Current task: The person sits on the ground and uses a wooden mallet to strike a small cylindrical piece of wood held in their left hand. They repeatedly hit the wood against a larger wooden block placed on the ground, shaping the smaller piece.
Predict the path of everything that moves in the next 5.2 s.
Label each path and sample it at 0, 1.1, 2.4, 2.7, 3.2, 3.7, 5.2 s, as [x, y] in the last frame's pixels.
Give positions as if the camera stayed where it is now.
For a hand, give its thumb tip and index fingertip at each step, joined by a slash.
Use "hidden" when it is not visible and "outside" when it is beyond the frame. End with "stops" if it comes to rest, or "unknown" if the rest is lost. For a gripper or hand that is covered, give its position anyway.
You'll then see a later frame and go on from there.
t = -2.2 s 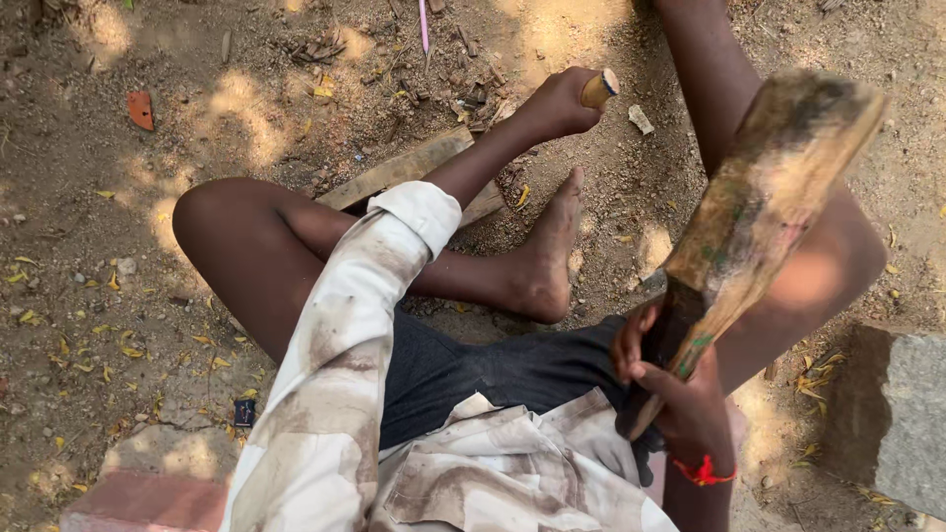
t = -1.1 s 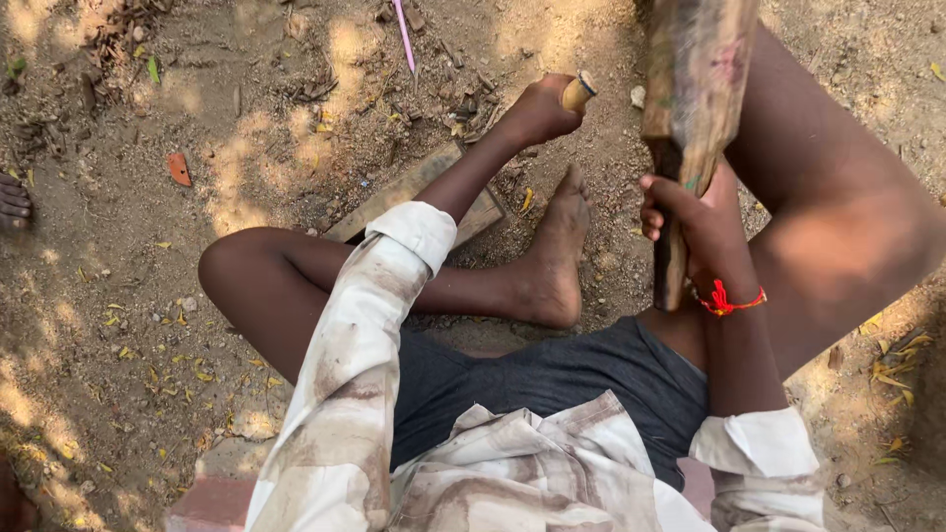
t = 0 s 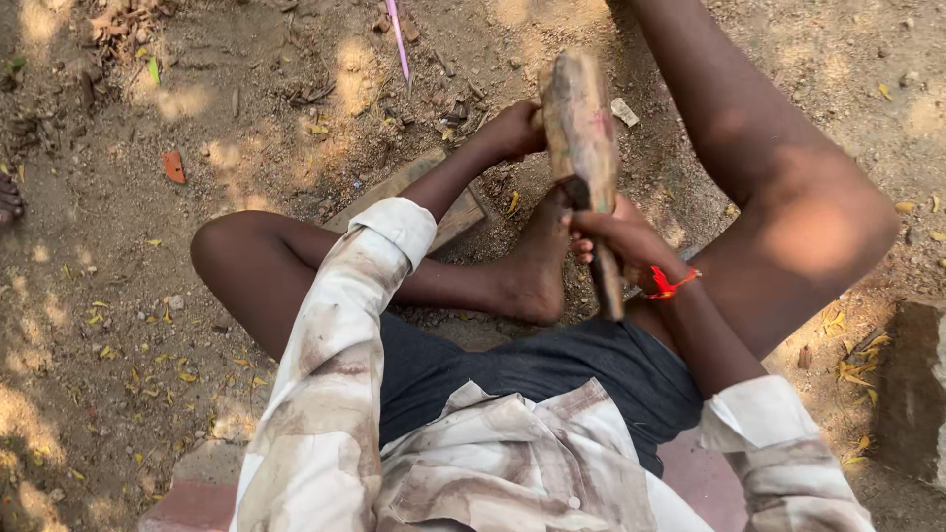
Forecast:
wooden mallet: [584, 160] [589, 182] [566, 191] [608, 130] [481, 218] [472, 236] [680, 264]
chisel with round wooden handle: [532, 121] [339, 186] [425, 147] [426, 149] [441, 163] [455, 164] [362, 189]
left hand: [547, 137]/[542, 128] [362, 164]/[356, 155] [451, 136]/[446, 126] [452, 139]/[447, 131] [474, 169]/[468, 159] [494, 176]/[486, 166] [354, 152]/[357, 170]
right hand: [568, 220]/[572, 194] [589, 226]/[588, 217] [562, 232]/[565, 229] [572, 254]/[593, 230] [484, 315]/[499, 296] [480, 294]/[499, 273] [635, 321]/[640, 330]

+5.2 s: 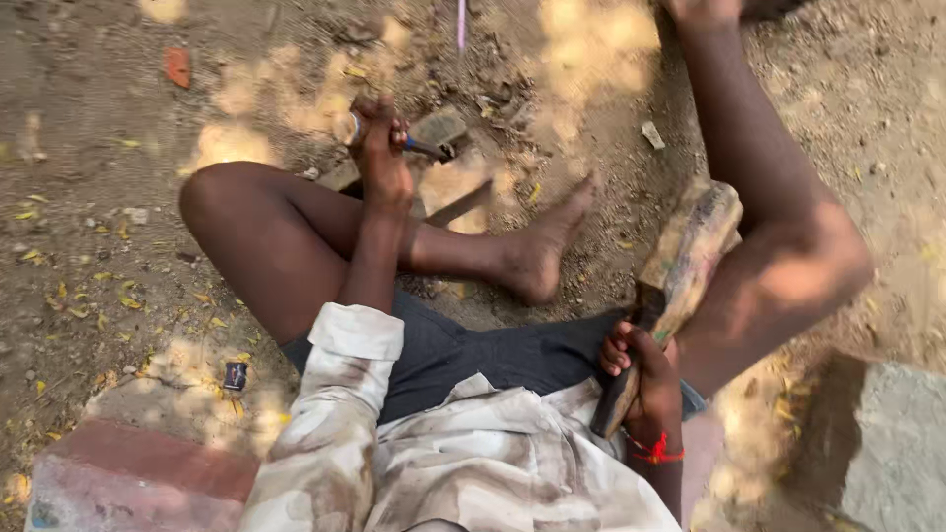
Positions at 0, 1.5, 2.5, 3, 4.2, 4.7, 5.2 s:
wooden mallet: [677, 281] [624, 256] [620, 256] [621, 266] [620, 261] stops
chisel with round wooden handle: [387, 139] [448, 100] [439, 92] [442, 100] [421, 107] [427, 99] [472, 104]
left hand: [392, 98]/[387, 117] [468, 102]/[468, 69] [476, 76]/[481, 65] [480, 73]/[490, 67] [440, 68]/[449, 69] [457, 73]/[461, 73] [506, 83]/[505, 50]
right hand: [626, 326]/[627, 335] [595, 300]/[602, 299] stops

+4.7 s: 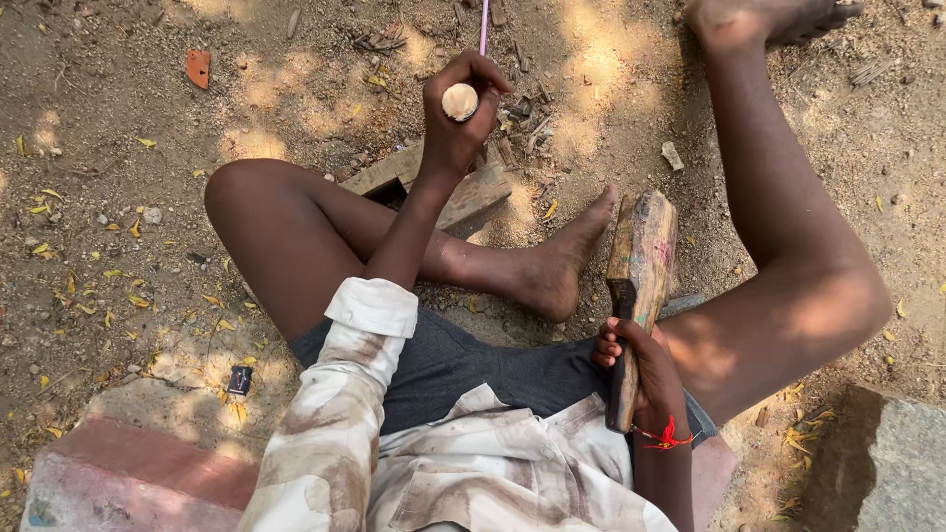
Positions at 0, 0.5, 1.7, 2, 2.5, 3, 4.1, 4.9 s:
wooden mallet: [640, 281] [641, 279] [650, 283] [641, 276] [642, 281] [647, 287] [651, 280] [637, 182]
chisel with round wooden handle: [466, 118] [507, 125] [613, 131] [507, 122] [501, 111] [524, 125] [563, 139] [572, 133]
left hand: [496, 96]/[501, 96] [541, 107]/[543, 76] [647, 144]/[626, 135] [551, 86]/[535, 109] [551, 74]/[534, 95] [575, 106]/[560, 113] [614, 138]/[607, 127] [607, 167]/[608, 146]
right hand: [615, 322]/[621, 319] [617, 320]/[622, 318] [623, 322]/[628, 318] [617, 320]/[620, 320] [622, 321]/[622, 320] [628, 323]/[626, 324] [624, 320]/[627, 318] [574, 289]/[593, 276]

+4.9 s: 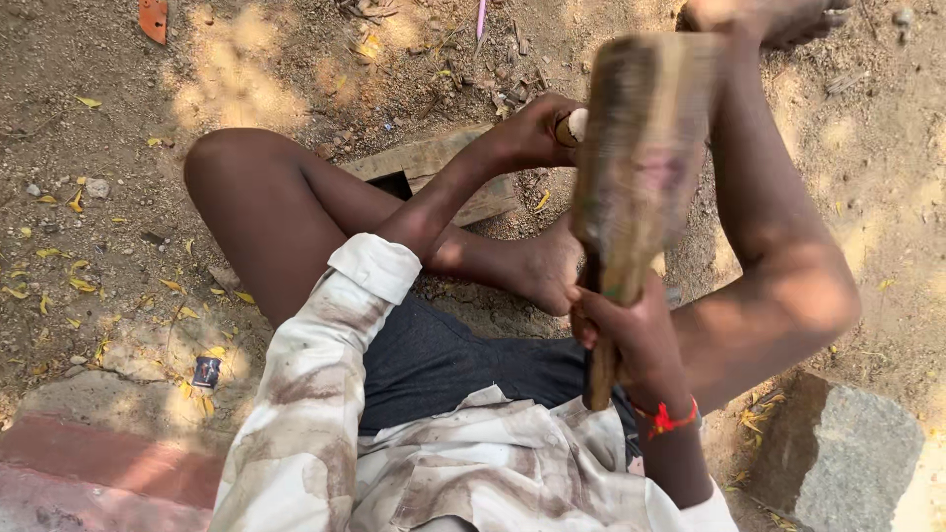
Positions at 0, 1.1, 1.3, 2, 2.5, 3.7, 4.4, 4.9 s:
wooden mallet: [636, 185] [896, 298] [841, 219] [903, 221] outside [731, 176] [750, 203] [628, 179]
chisel with round wooden handle: [562, 132] [558, 137] [565, 127] [569, 134] [569, 124] [588, 103] [577, 108] [569, 113]
left hand: [596, 167]/[597, 146] [594, 159]/[587, 144] [596, 155]/[588, 140] [603, 167]/[586, 151] [602, 151]/[589, 134] [609, 143]/[597, 120] [596, 144]/[585, 123] [593, 143]/[591, 131]
right hand: [573, 292]/[589, 278] [782, 291]/[824, 265] [659, 266]/[693, 234] [745, 225]/[769, 221] [838, 296]/[873, 288] [676, 313]/[686, 307] [690, 307]/[696, 304] [599, 254]/[597, 252]

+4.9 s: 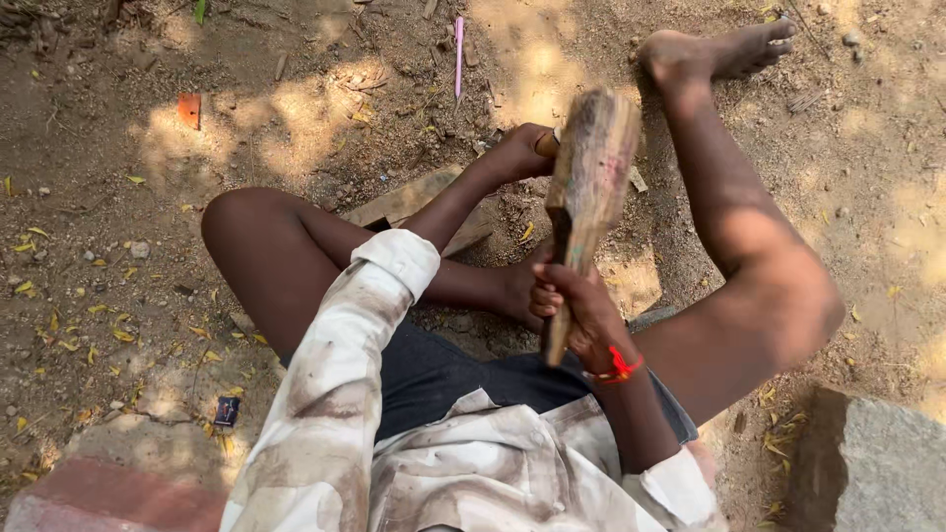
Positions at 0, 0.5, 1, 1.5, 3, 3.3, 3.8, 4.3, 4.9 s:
wooden mallet: [588, 192] outside outside [610, 238] [658, 240] [703, 324] [700, 332] [639, 312] [671, 310]
chisel with round wooden handle: [541, 146] [537, 149] [549, 160] [538, 181] [543, 142] [539, 213] [471, 235] [457, 208] [550, 198]
left hand: [566, 171]/[563, 161] [562, 174]/[553, 163] [567, 186]/[562, 174] [555, 190]/[560, 172] [565, 179]/[552, 166] [591, 225]/[578, 213] [508, 238]/[498, 231] [498, 201]/[478, 211] [608, 197]/[591, 180]
right hand: [571, 261]/[570, 261] [761, 194]/[795, 169] [817, 268]/[826, 261] [611, 289]/[604, 286] [612, 337]/[613, 325] [639, 411]/[659, 402] [642, 404]/[660, 400] [601, 393]/[621, 371] [626, 385]/[643, 369]

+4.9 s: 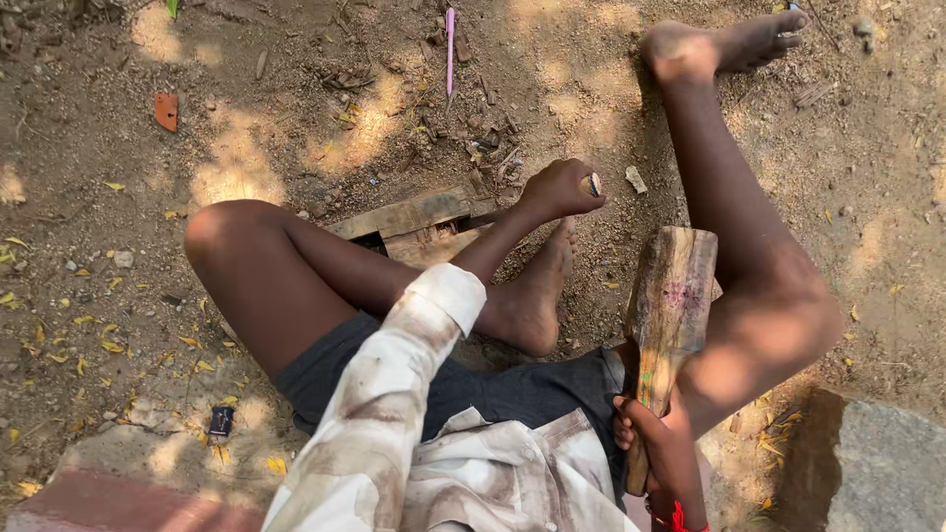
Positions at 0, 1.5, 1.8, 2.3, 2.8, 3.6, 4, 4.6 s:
wooden mallet: [668, 325] [646, 228] [740, 195] [646, 238] [583, 242] [744, 260] [573, 220] [639, 191]
chisel with round wooden handle: [547, 201] [543, 176] [537, 164] [538, 179] [534, 172] stops
left hand: [607, 203]/[590, 183] [572, 206]/[552, 203] [563, 189]/[548, 188] [556, 198]/[550, 196] [557, 203]/[545, 199] [541, 198]/[534, 187] [541, 203]/[535, 197] [540, 194]/[534, 184]
right hand: [619, 400]/[637, 383] [590, 289]/[601, 286] [663, 290]/[675, 281] [611, 313]/[620, 290] [567, 286]/[577, 273] [707, 328]/[712, 325] [627, 266]/[624, 269] [741, 240]/[756, 233]

